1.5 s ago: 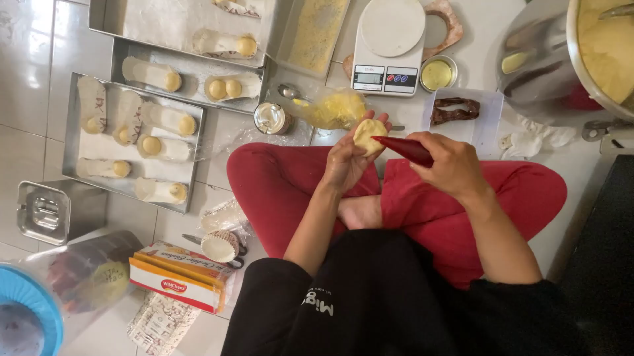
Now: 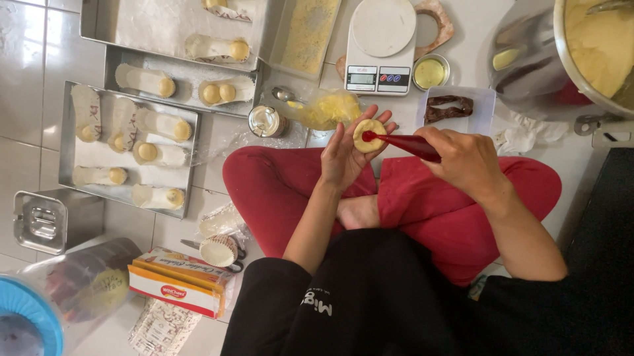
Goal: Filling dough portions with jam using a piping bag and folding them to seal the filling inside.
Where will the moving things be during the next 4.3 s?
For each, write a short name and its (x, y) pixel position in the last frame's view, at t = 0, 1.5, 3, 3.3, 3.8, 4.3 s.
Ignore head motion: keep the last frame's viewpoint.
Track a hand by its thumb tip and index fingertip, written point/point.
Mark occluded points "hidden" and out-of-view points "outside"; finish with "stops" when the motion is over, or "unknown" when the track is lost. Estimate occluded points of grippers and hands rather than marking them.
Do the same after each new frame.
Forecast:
red jam piping bag: (414, 145) (448, 125) stops
left hand: (338, 124)/(374, 109) (335, 123)/(365, 116) (341, 130)/(352, 134) (351, 132)/(356, 134) (348, 141)/(355, 128) (365, 148)/(356, 123)
right hand: (415, 157)/(419, 136) (371, 136)/(368, 137) (369, 144)/(367, 135) (375, 144)/(369, 130) (378, 138)/(373, 121) (364, 146)/(371, 123)

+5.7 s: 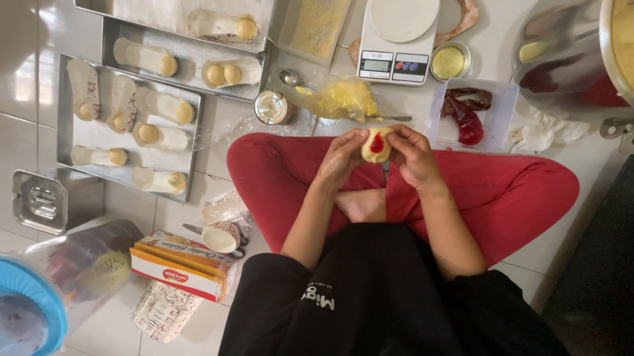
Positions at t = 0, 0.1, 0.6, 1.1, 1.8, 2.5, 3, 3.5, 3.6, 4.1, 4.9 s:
yellow dough portion: (376, 145) (375, 142) (377, 130) (374, 135) (372, 134) (374, 150) (369, 136) (369, 134) (371, 134) (373, 150) (374, 146)
left hand: (366, 133)/(373, 137) (362, 129)/(370, 132) (374, 143)/(372, 124) (360, 129)/(368, 127) (364, 140)/(366, 127) (364, 140)/(369, 140) (352, 139)/(358, 132) (362, 145)/(359, 124) (365, 145)/(362, 123) (361, 136)/(368, 142) (359, 135)/(367, 136)
right hand: (391, 136)/(386, 132) (395, 132)/(383, 129) (375, 144)/(381, 117) (369, 149)/(378, 118) (378, 144)/(379, 119) (383, 135)/(381, 137) (381, 144)/(379, 124) (380, 151)/(378, 117) (379, 149)/(378, 116) (378, 138)/(373, 134) (388, 132)/(386, 135)

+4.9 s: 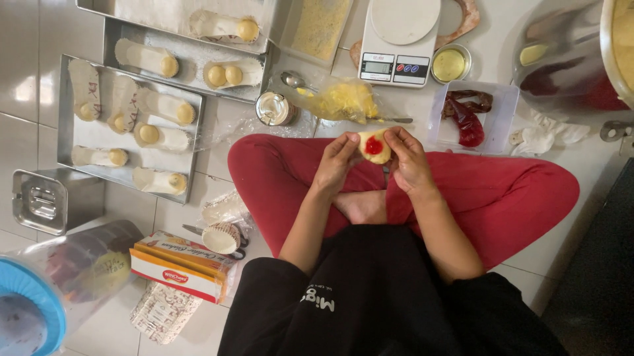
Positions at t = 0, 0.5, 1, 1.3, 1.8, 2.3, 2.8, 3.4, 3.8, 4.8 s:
yellow dough portion: (374, 146) (372, 136) (366, 131) (369, 133) (379, 132) (378, 130) (379, 138) (379, 151) (377, 155) (371, 146)
left hand: (360, 136)/(368, 136) (357, 143)/(364, 129) (362, 144)/(357, 122) (371, 146)/(360, 120) (365, 151)/(367, 120) (370, 142)/(372, 118) (372, 144)/(375, 125) (377, 161)/(375, 138) (376, 154)/(364, 122) (369, 149)/(374, 131)
right hand: (388, 132)/(386, 136) (387, 140)/(383, 127) (376, 157)/(379, 115) (375, 146)/(379, 115) (385, 148)/(389, 113) (392, 137)/(389, 117) (384, 141)/(383, 128) (384, 152)/(380, 140) (384, 156)/(383, 148) (373, 158)/(372, 147)

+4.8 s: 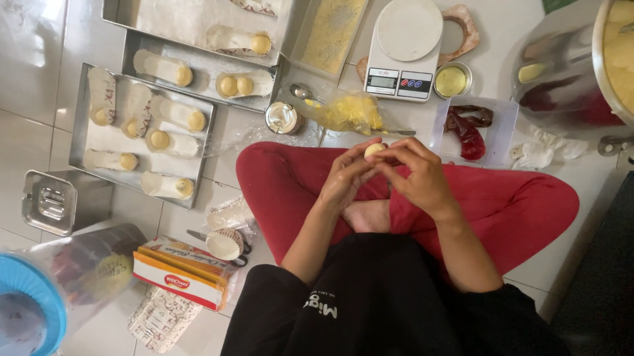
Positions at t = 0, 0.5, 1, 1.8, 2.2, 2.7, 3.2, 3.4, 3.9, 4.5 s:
yellow dough portion: (375, 152) (377, 151) (381, 154) (382, 151) (376, 154) (377, 151) (376, 153) (383, 163) (385, 149) (391, 147)
left hand: (374, 156)/(378, 140) (369, 148)/(374, 135) (379, 158)/(380, 138) (387, 165)/(381, 133) (383, 161)/(379, 135) (383, 164)/(378, 132) (377, 157)/(380, 135) (382, 160)/(383, 151) (388, 165)/(382, 130) (393, 151)/(393, 125)
right hand: (377, 163)/(377, 153) (385, 152)/(383, 145) (387, 151)/(386, 144) (386, 154)/(392, 145) (384, 155)/(381, 153) (387, 153)/(390, 143) (382, 157)/(379, 151) (384, 158)/(383, 155) (391, 160)/(394, 142) (400, 153)/(395, 140)

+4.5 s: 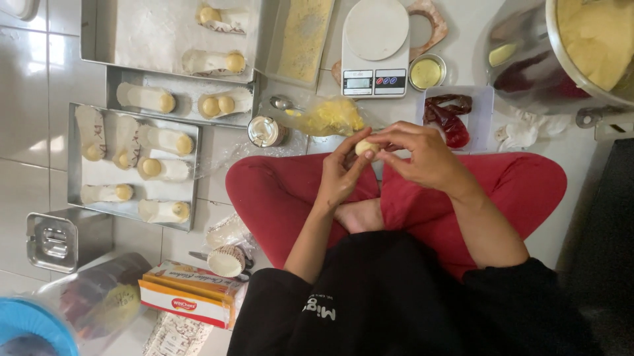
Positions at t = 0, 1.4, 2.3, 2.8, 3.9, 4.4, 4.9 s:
yellow dough portion: (367, 148) (378, 141) (375, 155) (366, 158) (360, 129) (369, 135) (371, 141)
left hand: (370, 151)/(367, 126) (373, 138)/(377, 121) (366, 145)/(382, 144) (362, 145)/(378, 143) (347, 132)/(351, 110) (360, 131)/(362, 115) (367, 135)/(374, 125)
right hand: (375, 153)/(368, 141) (384, 137)/(381, 132) (375, 149)/(373, 146) (372, 163)/(373, 153) (361, 137)/(361, 122) (373, 131)/(367, 124) (377, 143)/(373, 130)

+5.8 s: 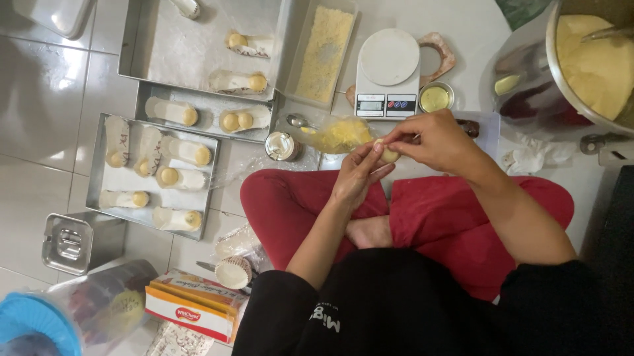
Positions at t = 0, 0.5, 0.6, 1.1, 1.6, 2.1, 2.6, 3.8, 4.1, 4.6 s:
yellow dough portion: (387, 152) (386, 150) (388, 152) (389, 149) (398, 162) (398, 153) (399, 157) (400, 162) (399, 157) (403, 156)
left hand: (380, 146)/(384, 140) (387, 148)/(388, 130) (385, 147)/(389, 132) (364, 139)/(388, 125) (394, 162)/(403, 143) (388, 147)/(396, 126) (397, 157)/(407, 146) (396, 150)/(410, 156) (379, 142)/(404, 145) (395, 151)/(405, 137)
right hand: (389, 147)/(388, 142) (389, 147)/(392, 140) (388, 150)/(389, 140) (395, 147)/(395, 143) (401, 157)/(396, 155) (404, 147)/(401, 144) (404, 152)/(400, 141) (406, 155)/(401, 146) (402, 157)/(398, 140) (403, 153)/(404, 138)

